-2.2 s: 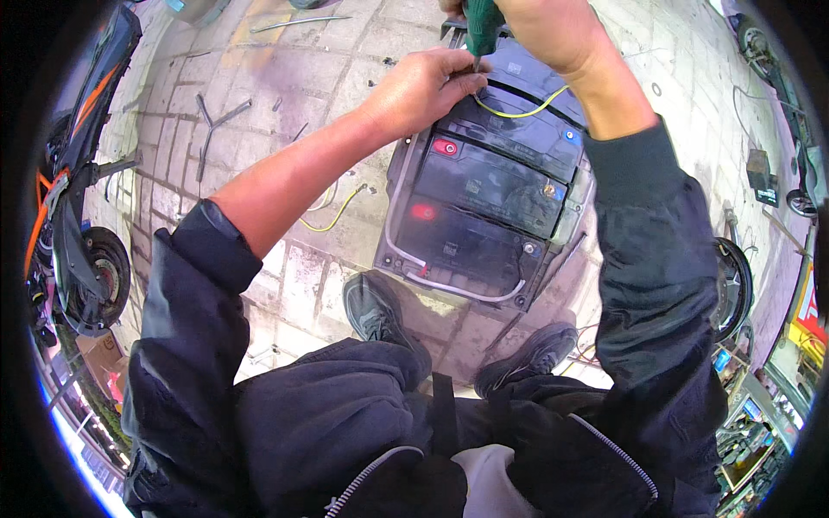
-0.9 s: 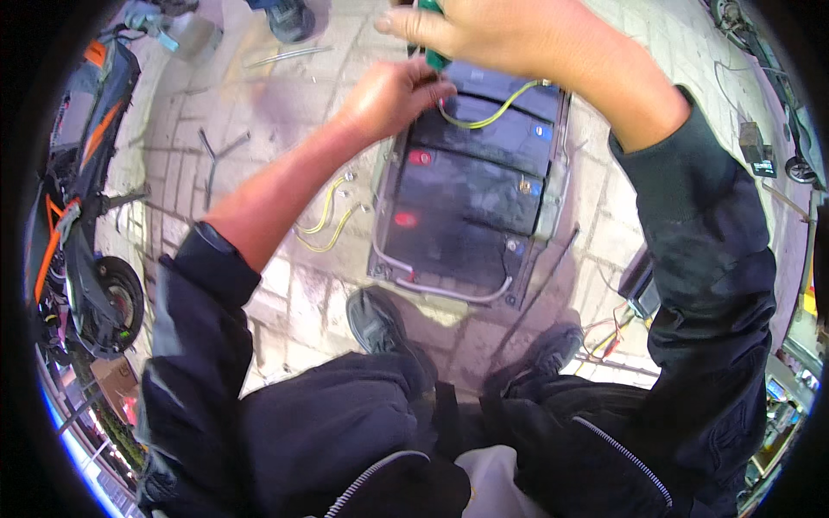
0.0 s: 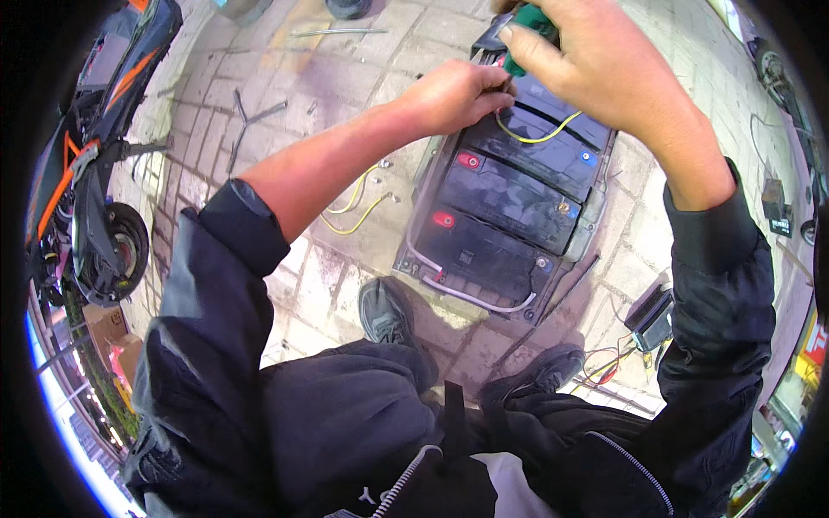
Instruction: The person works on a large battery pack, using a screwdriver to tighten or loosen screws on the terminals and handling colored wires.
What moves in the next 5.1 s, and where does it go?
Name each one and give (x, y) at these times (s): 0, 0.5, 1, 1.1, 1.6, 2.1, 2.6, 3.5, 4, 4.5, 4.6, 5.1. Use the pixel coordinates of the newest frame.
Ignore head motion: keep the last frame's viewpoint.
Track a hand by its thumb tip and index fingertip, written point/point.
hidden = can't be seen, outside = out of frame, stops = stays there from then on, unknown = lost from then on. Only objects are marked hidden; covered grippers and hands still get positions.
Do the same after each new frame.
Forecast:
green-handled screwdriver with yellow cap: (521, 47) (533, 51) (611, 248) (599, 263) (595, 286) (597, 277) (598, 267) (596, 264) stops
left hand: (510, 105)/(504, 95) (498, 113)/(502, 105) (487, 106)/(488, 97) (489, 106)/(492, 99) (480, 119)/(492, 108) (432, 294)/(461, 227) (437, 293)/(465, 219) (449, 286)/(480, 219) (447, 287)/(479, 217) (448, 289)/(477, 217) (448, 288)/(474, 216) (442, 282)/(465, 210)
right hand: (524, 32)/(511, 5) (550, 54)/(524, 19) (633, 274)/(635, 250) (617, 292)/(616, 274) (590, 326)/(595, 312) (594, 308)/(601, 300) (599, 301)/(610, 286) (605, 284)/(614, 280) (602, 279)/(608, 272) stops

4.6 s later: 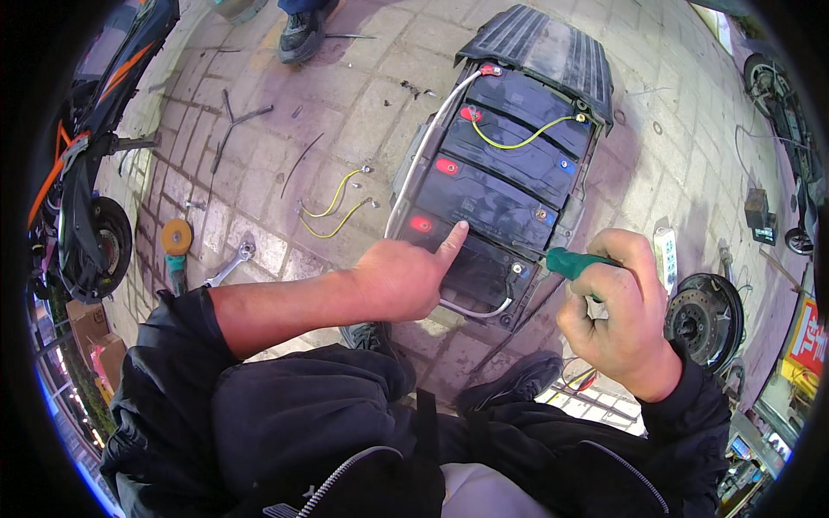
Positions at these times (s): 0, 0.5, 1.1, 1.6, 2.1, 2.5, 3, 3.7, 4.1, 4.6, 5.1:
left hand: (423, 294)/(451, 223) (418, 287)/(441, 216) (415, 284)/(445, 218) (410, 280)/(445, 217) stops

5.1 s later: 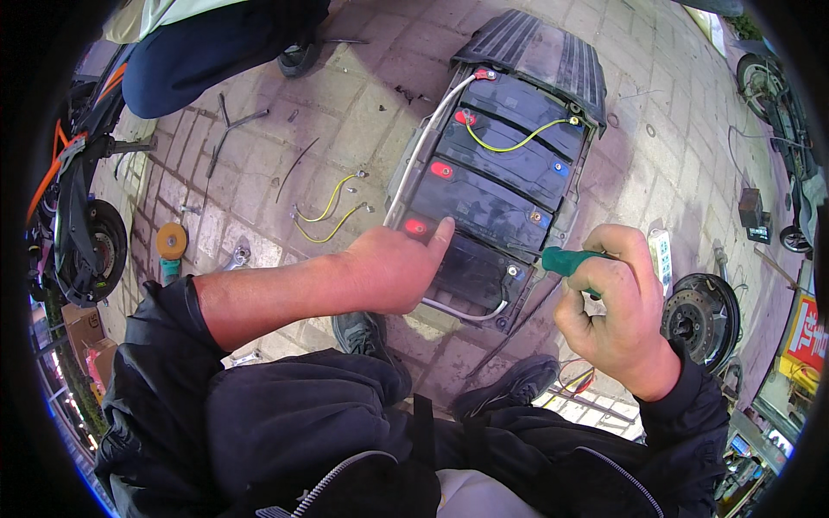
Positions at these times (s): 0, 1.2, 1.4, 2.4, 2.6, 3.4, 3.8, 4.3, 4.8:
green-handled screwdriver with yellow cap: (566, 262) (566, 262) (566, 263) (511, 287) (509, 283) (506, 284) (510, 289) stops
right hand: (574, 282)/(580, 273) (574, 283)/(575, 273) (573, 284)/(577, 275) (488, 280)/(487, 251) (486, 278)/(484, 251) (484, 278)/(482, 251) (487, 282)/(485, 255) stops

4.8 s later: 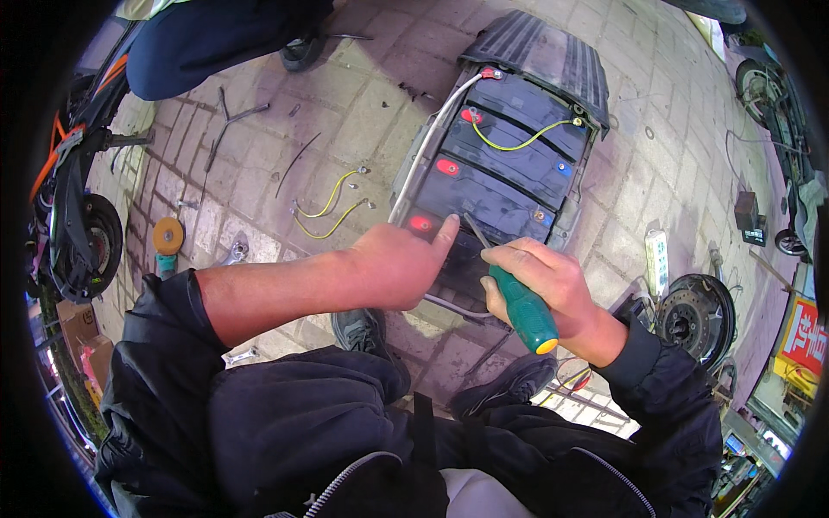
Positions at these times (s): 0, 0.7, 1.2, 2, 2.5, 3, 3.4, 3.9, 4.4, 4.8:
green-handled screwdriver with yellow cap: (513, 289) (525, 302) (512, 288) (519, 289) (504, 302) (503, 303) (505, 302) (512, 290) stops
right hand: (491, 282)/(490, 255) (501, 295)/(502, 270) (488, 283)/(489, 253) (495, 286)/(496, 256) (484, 299)/(482, 270) (482, 299)/(482, 270) (483, 295)/(483, 268) (488, 287)/(488, 260) (490, 276)/(490, 248) (489, 282)/(490, 252)

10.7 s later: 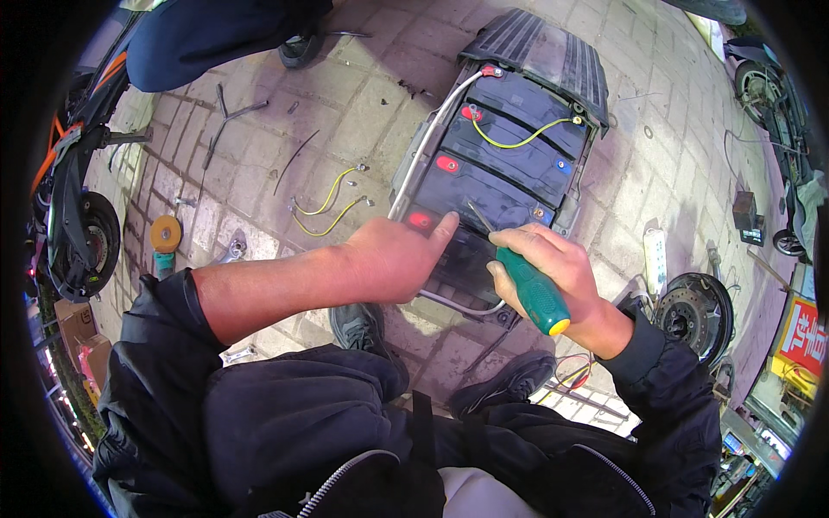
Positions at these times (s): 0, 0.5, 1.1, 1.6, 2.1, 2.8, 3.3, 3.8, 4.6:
green-handled screwdriver with yellow cap: (522, 272) (528, 277) (529, 279) (528, 281) (528, 282) (541, 287) (535, 274) (534, 285) (541, 275)
right hand: (498, 269)/(500, 241) (502, 273)/(503, 245) (503, 275)/(507, 250) (503, 275)/(507, 250) (502, 275)/(505, 251) (517, 280)/(521, 257) (510, 266)/(514, 241) (510, 279)/(512, 256) (516, 269)/(520, 246)

